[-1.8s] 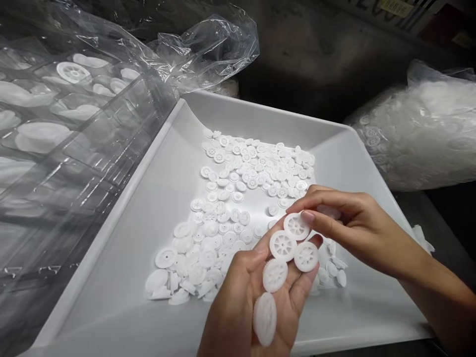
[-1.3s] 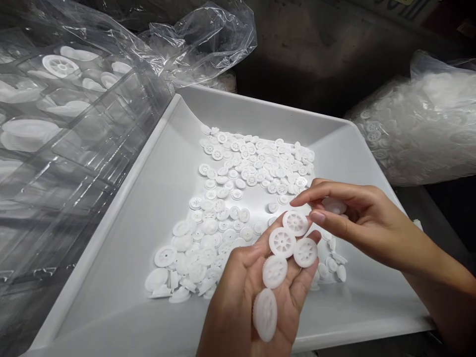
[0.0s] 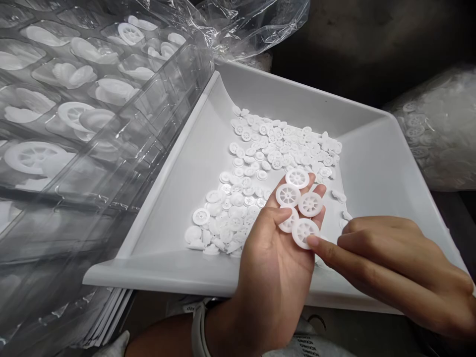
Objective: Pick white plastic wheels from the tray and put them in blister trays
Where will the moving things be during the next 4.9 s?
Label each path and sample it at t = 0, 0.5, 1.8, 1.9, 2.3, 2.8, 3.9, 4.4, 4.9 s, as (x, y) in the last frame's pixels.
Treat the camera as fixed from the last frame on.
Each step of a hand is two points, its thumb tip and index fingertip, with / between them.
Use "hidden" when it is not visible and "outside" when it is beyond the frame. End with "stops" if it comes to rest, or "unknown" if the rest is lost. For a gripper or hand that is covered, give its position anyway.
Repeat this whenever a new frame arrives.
handful of white plastic wheels: (298, 206) (300, 206) (298, 203) (308, 204) (359, 257) (345, 267) (342, 273) (336, 269) (343, 275)
left hand: (295, 202)/(303, 173) (296, 203)/(297, 173) (290, 197)/(290, 178) (305, 206)/(307, 174) (380, 292)/(409, 190) unknown

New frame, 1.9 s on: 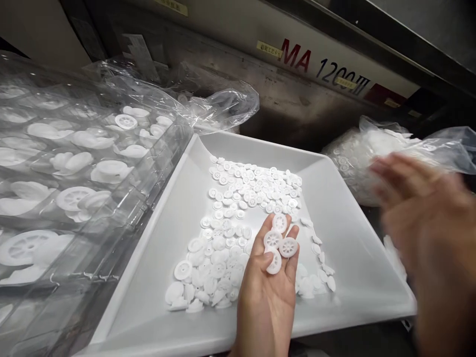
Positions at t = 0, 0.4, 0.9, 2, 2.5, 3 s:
handful of white plastic wheels: (278, 245) (311, 284) (309, 295) (308, 302) (305, 299) (309, 303)
left hand: (275, 248)/(275, 218) (328, 310)/(317, 238) (322, 336)/(306, 276) (323, 329)/(324, 275) (309, 336)/(298, 277) (309, 312)/(308, 271)

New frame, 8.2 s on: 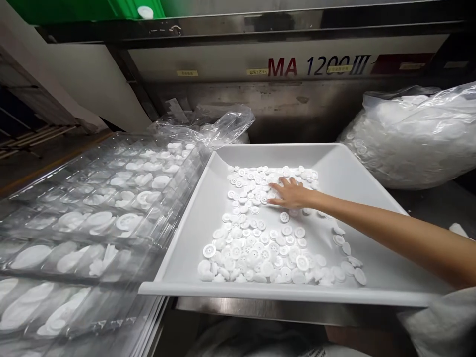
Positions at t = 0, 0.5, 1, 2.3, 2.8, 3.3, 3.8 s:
handful of white plastic wheels: hidden (286, 264) (297, 260) (277, 234) (273, 236) stops
right hand: (267, 198)/(269, 185) (290, 275)/(286, 270) (288, 269)/(288, 274) (278, 201)/(277, 201) (283, 223)/(278, 211) (279, 219)/(272, 206) (281, 220)/(279, 204)

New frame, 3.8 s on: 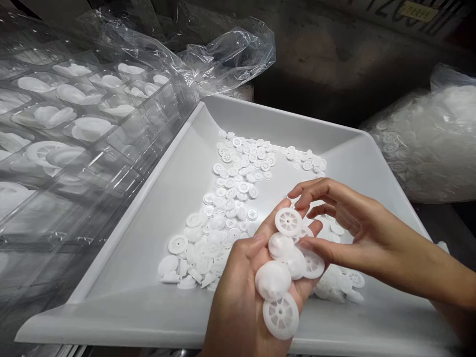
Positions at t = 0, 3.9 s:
handful of white plastic wheels: (286, 268) (280, 253)
left hand: (267, 225)/(287, 195) (248, 219)/(269, 196)

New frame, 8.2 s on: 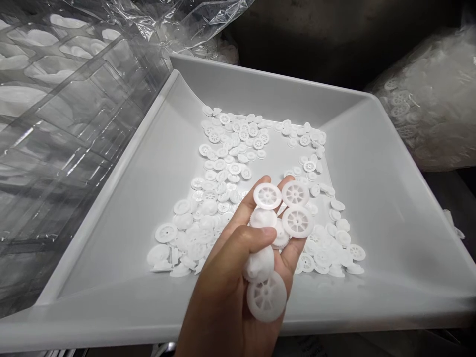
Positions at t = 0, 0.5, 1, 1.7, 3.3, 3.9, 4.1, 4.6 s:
handful of white plastic wheels: hidden (275, 241) (271, 248) (286, 256) (268, 256) (267, 254) (269, 257) (268, 259)

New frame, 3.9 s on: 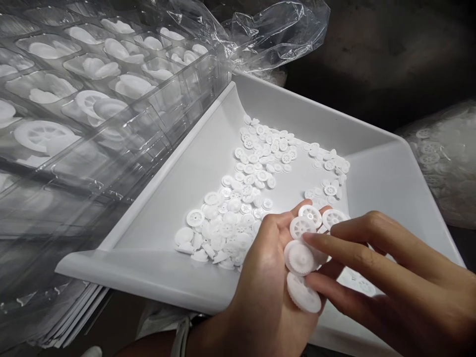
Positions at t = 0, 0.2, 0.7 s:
left hand: (301, 211)/(313, 218) (302, 211)/(322, 216) (303, 212)/(322, 214)
right hand: (322, 275)/(309, 249) (325, 274)/(308, 257) (319, 256)/(318, 256)

